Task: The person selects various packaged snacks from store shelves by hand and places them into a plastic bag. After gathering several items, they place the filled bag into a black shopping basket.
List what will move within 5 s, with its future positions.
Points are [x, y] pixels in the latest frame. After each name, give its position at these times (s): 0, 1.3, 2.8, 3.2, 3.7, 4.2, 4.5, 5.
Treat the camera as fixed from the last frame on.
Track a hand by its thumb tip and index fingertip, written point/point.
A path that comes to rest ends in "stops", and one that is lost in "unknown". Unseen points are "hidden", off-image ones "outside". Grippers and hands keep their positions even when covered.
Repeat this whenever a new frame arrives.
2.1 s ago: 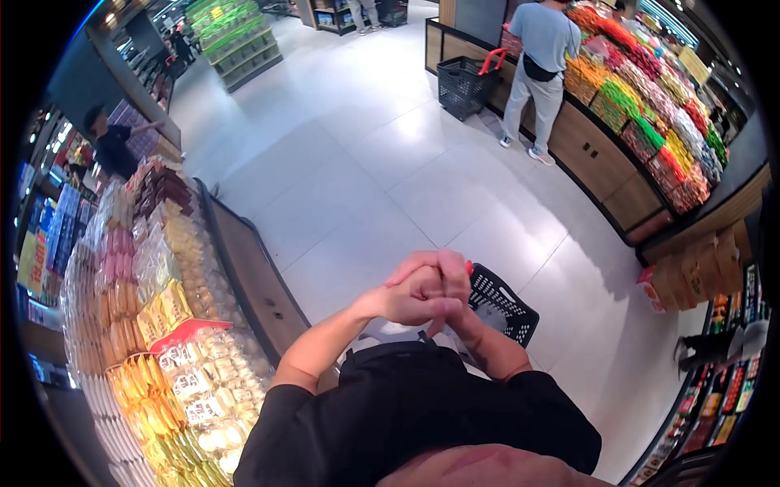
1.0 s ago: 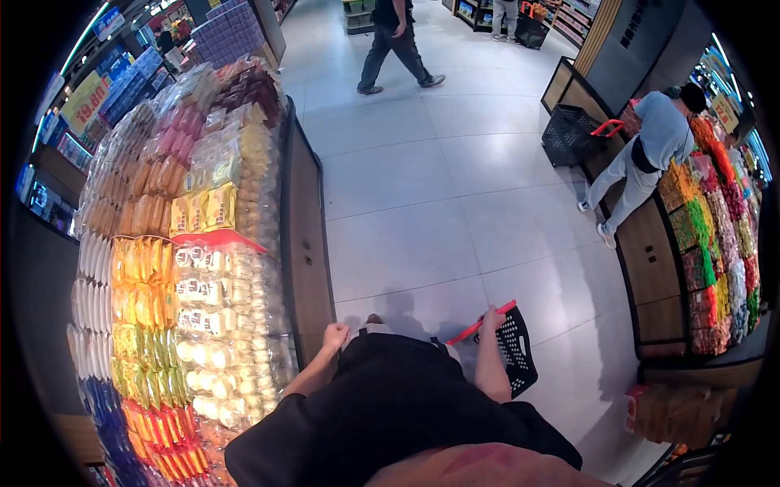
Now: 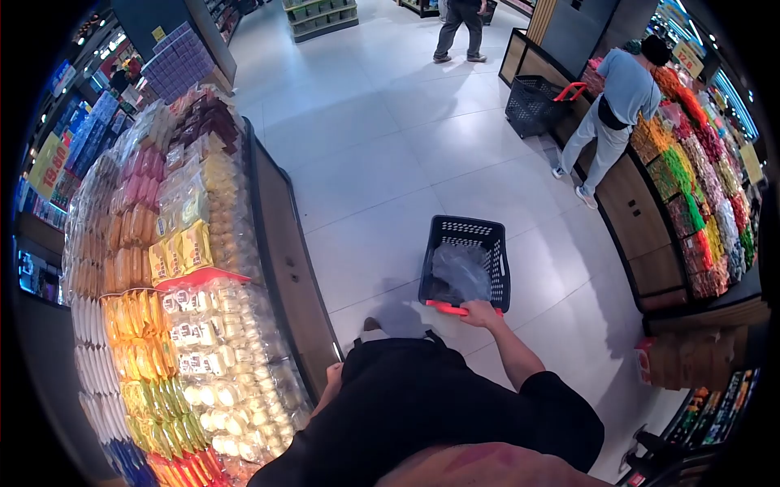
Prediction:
black shopping basket with red handle: [464, 263] [447, 228] [449, 192] [449, 192] [449, 192] hidden hidden hidden
clear plastic bag: [461, 270] [461, 270] [451, 239] [446, 194] [349, 170] [299, 182] [282, 191] [241, 187]
left hand: [345, 361]/[348, 363] [317, 296]/[321, 300] [359, 273]/[359, 275] [364, 212]/[364, 216] [311, 157]/[315, 157] [269, 175]/[270, 174] [264, 179]/[262, 183] [245, 160]/[239, 165]
right hand: [462, 318]/[464, 312] [457, 306]/[463, 301] [473, 230]/[470, 230] [449, 202]/[444, 200] [360, 187]/[359, 183] [314, 187]/[306, 183] [291, 183]/[290, 182] [237, 154]/[238, 160]

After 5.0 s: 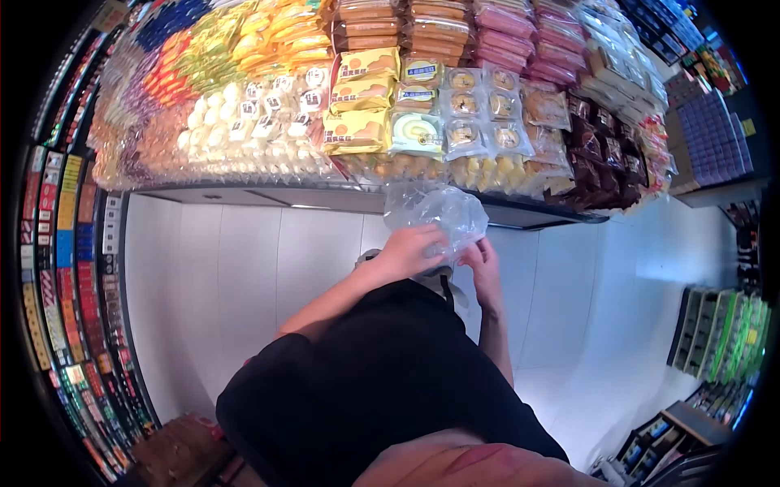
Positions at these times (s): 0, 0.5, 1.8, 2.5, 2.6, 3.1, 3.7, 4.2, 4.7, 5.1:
clear plastic bag: [439, 219] [446, 237] [410, 271] [476, 344] [480, 340] [583, 380] [450, 318] [415, 300] [343, 258] [317, 214]
left hand: [444, 256]/[441, 243] [435, 261]/[425, 237] [381, 217]/[392, 225] [457, 348]/[461, 322] [459, 330]/[464, 312] [604, 373]/[605, 364] [429, 298]/[431, 296] [403, 287]/[401, 284] [311, 241]/[317, 231] [303, 191]/[303, 184]
right hand: [467, 244]/[463, 239] [459, 250]/[458, 237] [443, 299]/[484, 279] [487, 355]/[482, 353] [491, 358]/[486, 355] [600, 399]/[602, 399] [450, 348]/[450, 351] [435, 318]/[446, 311] [370, 252]/[369, 251] [331, 213]/[353, 208]

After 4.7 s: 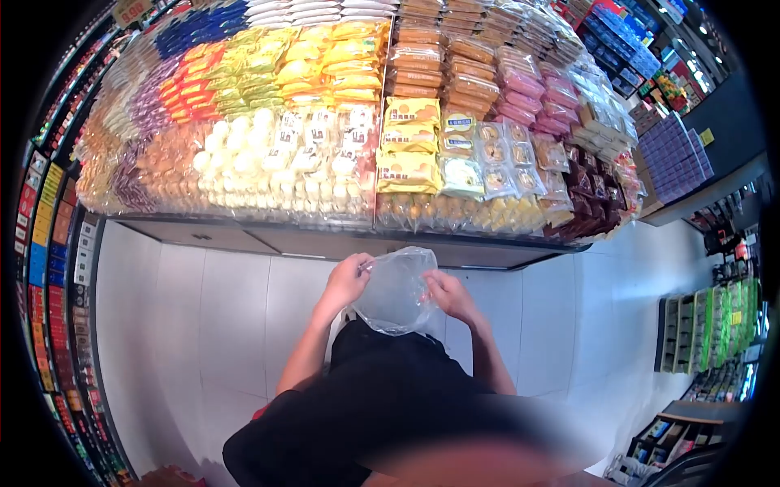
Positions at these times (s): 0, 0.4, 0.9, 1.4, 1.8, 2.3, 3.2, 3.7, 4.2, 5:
clear plastic bag: [397, 290] [374, 244] [382, 222] [396, 219] [400, 218] [402, 218] [402, 230] [346, 226] [268, 250] [345, 252]
clear packs of sliced cake: [422, 6] [422, 6] [422, 6] outside outside outside outside [481, 47] [328, 240] [343, 282]
left hand: [367, 273]/[372, 264] [361, 223]/[357, 217] [353, 206]/[351, 204] [357, 221]/[355, 219] [359, 220]/[357, 220] [360, 221]/[358, 218] [364, 235]/[361, 233] [299, 222]/[295, 226] [253, 219]/[254, 217] [323, 232]/[328, 231]
right hand: [430, 280]/[424, 281] [398, 243]/[413, 240] [417, 6]/outside outside outside outside outside [505, 46]/[500, 27] [335, 253]/[316, 218] [322, 283]/[315, 279]

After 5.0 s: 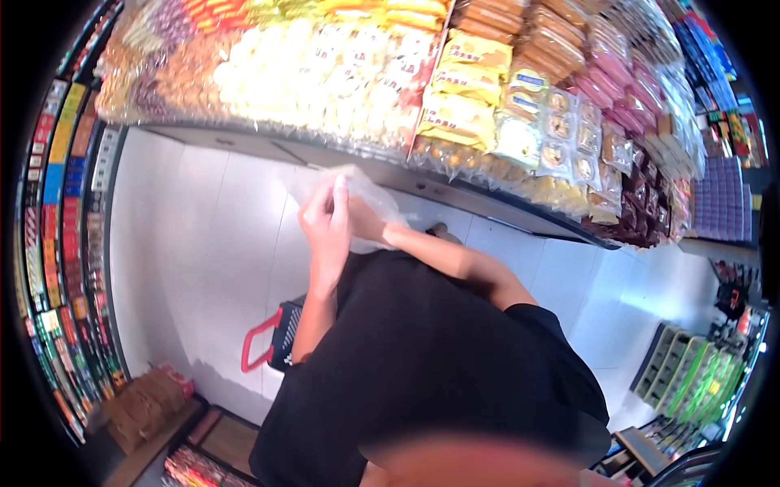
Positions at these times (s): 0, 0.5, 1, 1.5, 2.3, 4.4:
clear plastic bag: [363, 207] [399, 212] [410, 222] [383, 214] [395, 195] [390, 200]
clear packs of sliced cake: [361, 217] [395, 207] [400, 216] [373, 212] hidden hidden
clear packs of brown cake: outside outside outside [496, 3] [380, 211] hidden
left hand: [341, 181]/[347, 178] [382, 179]/[381, 182] [370, 183]/[372, 186] [343, 176]/[344, 176] [381, 170]/[380, 171] [353, 168]/[354, 168]
right hand: [337, 217]/[331, 211] [410, 247]/[396, 219] [504, 5]/outside outside [379, 222]/[386, 210] [604, 0]/outside

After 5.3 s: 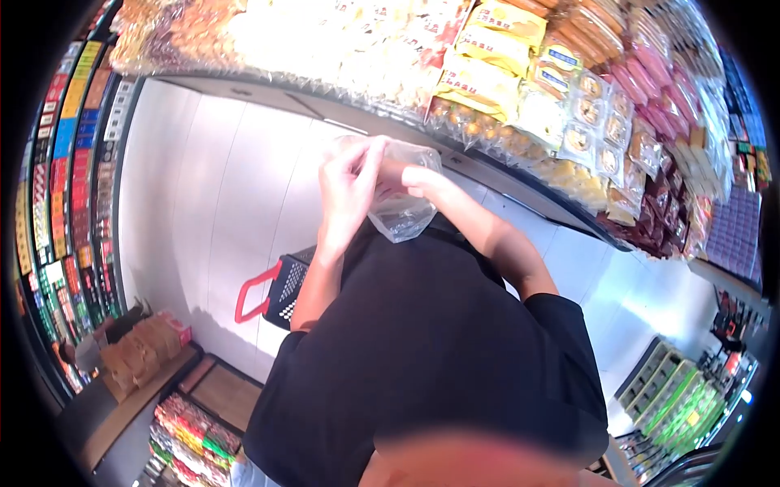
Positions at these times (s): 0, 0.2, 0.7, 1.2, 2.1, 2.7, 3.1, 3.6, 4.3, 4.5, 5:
clear plastic bag: [400, 195] [403, 183] [415, 176] [390, 162] [397, 163] [406, 174] [411, 168] [392, 159] [375, 157] [381, 158] [403, 176]
clear packs of layered sandwich cake: [388, 177] [377, 175] [391, 168] [364, 163] hidden hidden hidden hidden hidden hidden hidden
yellow cake packet: [491, 51] [491, 51] [491, 51] [487, 52] [350, 148] [359, 153] [387, 151] [367, 147] hidden hidden hidden
yellow cake packet: hidden hidden hidden hidden [489, 50] [489, 50] [489, 50] [485, 48] [398, 151] [378, 156] [367, 155]
left hand: [378, 145]/[380, 142] [379, 150]/[382, 147] [376, 138]/[381, 138] [348, 125]/[354, 124] [385, 142]/[383, 134] [391, 154]/[392, 147] [374, 136]/[378, 134] [350, 127]/[355, 126] [346, 114]/[352, 112] [352, 115]/[358, 111] [378, 133]/[379, 134]
right hand: [365, 171]/[350, 175] [350, 178]/[352, 175] [470, 108]/[478, 71] [485, 91]/[494, 59] [375, 166]/[372, 156] [383, 180]/[378, 163] [501, 64]/[507, 33] [501, 56]/[501, 28] [425, 168]/[407, 143] [391, 174]/[386, 159] [371, 142]/[357, 153]

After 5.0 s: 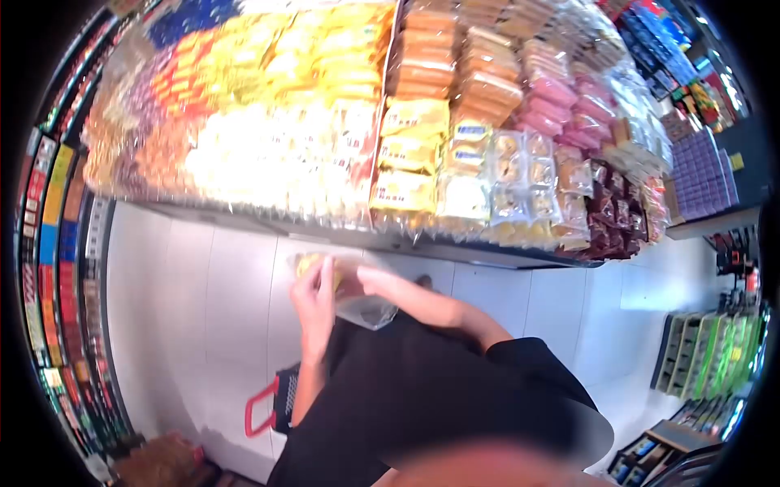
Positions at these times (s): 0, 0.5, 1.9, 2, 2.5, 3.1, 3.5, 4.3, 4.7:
yellow cake packet: [327, 275] [340, 279] [334, 298] [336, 304] [341, 307] hidden hidden [353, 285] [351, 288]
left hand: [326, 262]/[328, 261] [309, 259]/[316, 257] [350, 255]/[344, 253] [355, 254]/[347, 255] [364, 251]/[354, 256] [363, 249]/[352, 255] [359, 247]/[352, 254] [347, 247]/[341, 256] [344, 251]/[341, 258]
right hand: [326, 264]/[318, 275] [373, 299]/[376, 289] [399, 308]/[398, 309] [402, 308]/[402, 309] [390, 312]/[391, 306] [341, 273]/[342, 263] [334, 283]/[338, 270] [464, 222]/[463, 179] [463, 215]/[458, 176]

